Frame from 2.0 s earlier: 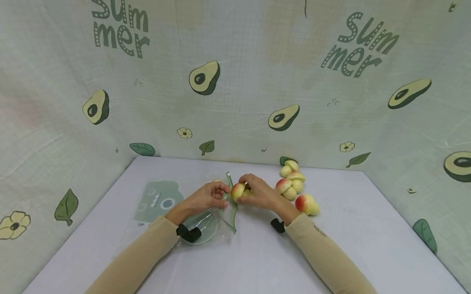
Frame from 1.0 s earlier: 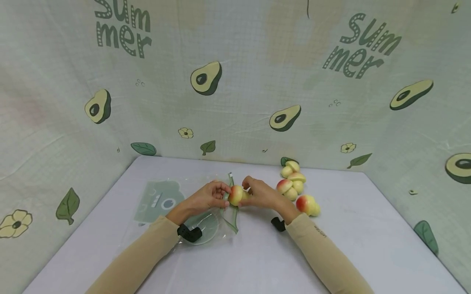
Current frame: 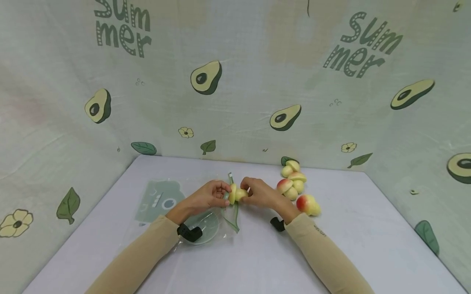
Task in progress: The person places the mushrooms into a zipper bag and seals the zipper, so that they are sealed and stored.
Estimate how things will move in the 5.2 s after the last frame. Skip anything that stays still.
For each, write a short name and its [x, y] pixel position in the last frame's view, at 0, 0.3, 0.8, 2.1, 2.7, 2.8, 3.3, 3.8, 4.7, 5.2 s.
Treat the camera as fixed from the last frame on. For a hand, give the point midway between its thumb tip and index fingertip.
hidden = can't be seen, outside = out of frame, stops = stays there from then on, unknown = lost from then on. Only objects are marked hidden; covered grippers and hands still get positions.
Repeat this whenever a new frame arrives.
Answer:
right hand: [243, 198] [240, 198] [238, 198] [236, 197] [238, 196] [238, 196] [243, 194] [260, 196] [294, 199] [309, 200]

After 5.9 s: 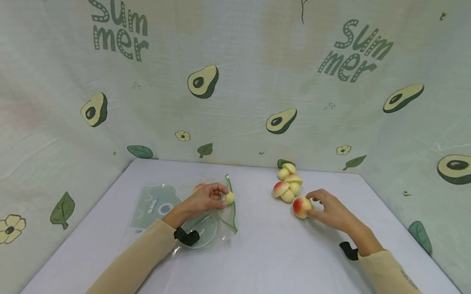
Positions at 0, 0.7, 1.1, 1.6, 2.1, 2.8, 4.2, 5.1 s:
yellow mushroom with red-tipped cap: [304, 208] [305, 208] [305, 207] [304, 208] [303, 208] [303, 208] [273, 203] [252, 199]
right hand: [310, 208] [308, 209] [308, 210] [307, 208] [306, 210] [305, 210] [275, 205] [253, 200]

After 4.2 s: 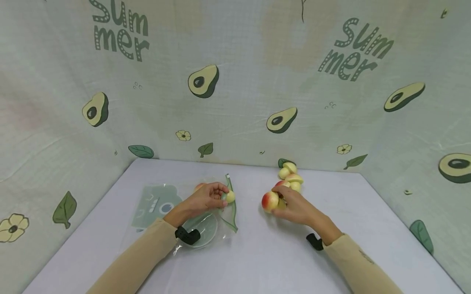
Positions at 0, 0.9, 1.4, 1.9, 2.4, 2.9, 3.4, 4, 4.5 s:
yellow mushroom with red-tipped cap: [273, 202] [252, 198] [247, 196] [245, 195] [242, 195] [241, 196] [238, 195] stops
right hand: [275, 204] [253, 199] [247, 197] [245, 197] [243, 197] [241, 197] stops

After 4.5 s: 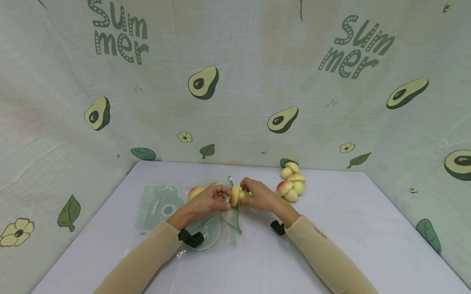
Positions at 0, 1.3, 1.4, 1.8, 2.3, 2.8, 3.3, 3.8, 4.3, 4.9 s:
yellow mushroom with red-tipped cap: [238, 196] [235, 198] [235, 198] [233, 199] [233, 199] [231, 199] stops
right hand: [240, 197] [238, 201] [238, 201] [237, 202] [238, 202] [238, 201] [237, 201] [234, 205] stops

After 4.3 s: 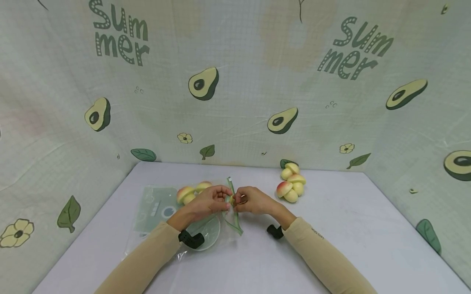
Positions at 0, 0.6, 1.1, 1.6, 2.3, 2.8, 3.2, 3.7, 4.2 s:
right hand: [237, 210] [236, 206] [242, 201] [258, 191] [270, 185] [273, 186] [276, 186] [281, 186] [283, 189]

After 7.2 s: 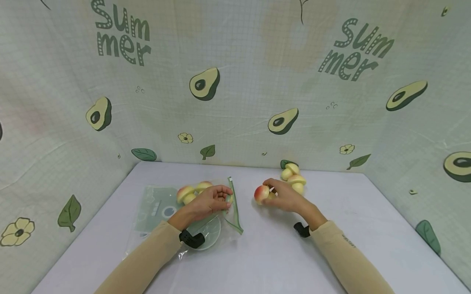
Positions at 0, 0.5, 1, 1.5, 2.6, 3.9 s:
yellow mushroom with red-tipped cap: [264, 195] [259, 198] [254, 202] [251, 205] [245, 211] [237, 211]
right hand: [264, 197] [259, 200] [254, 204] [251, 206] [243, 213] [243, 212]

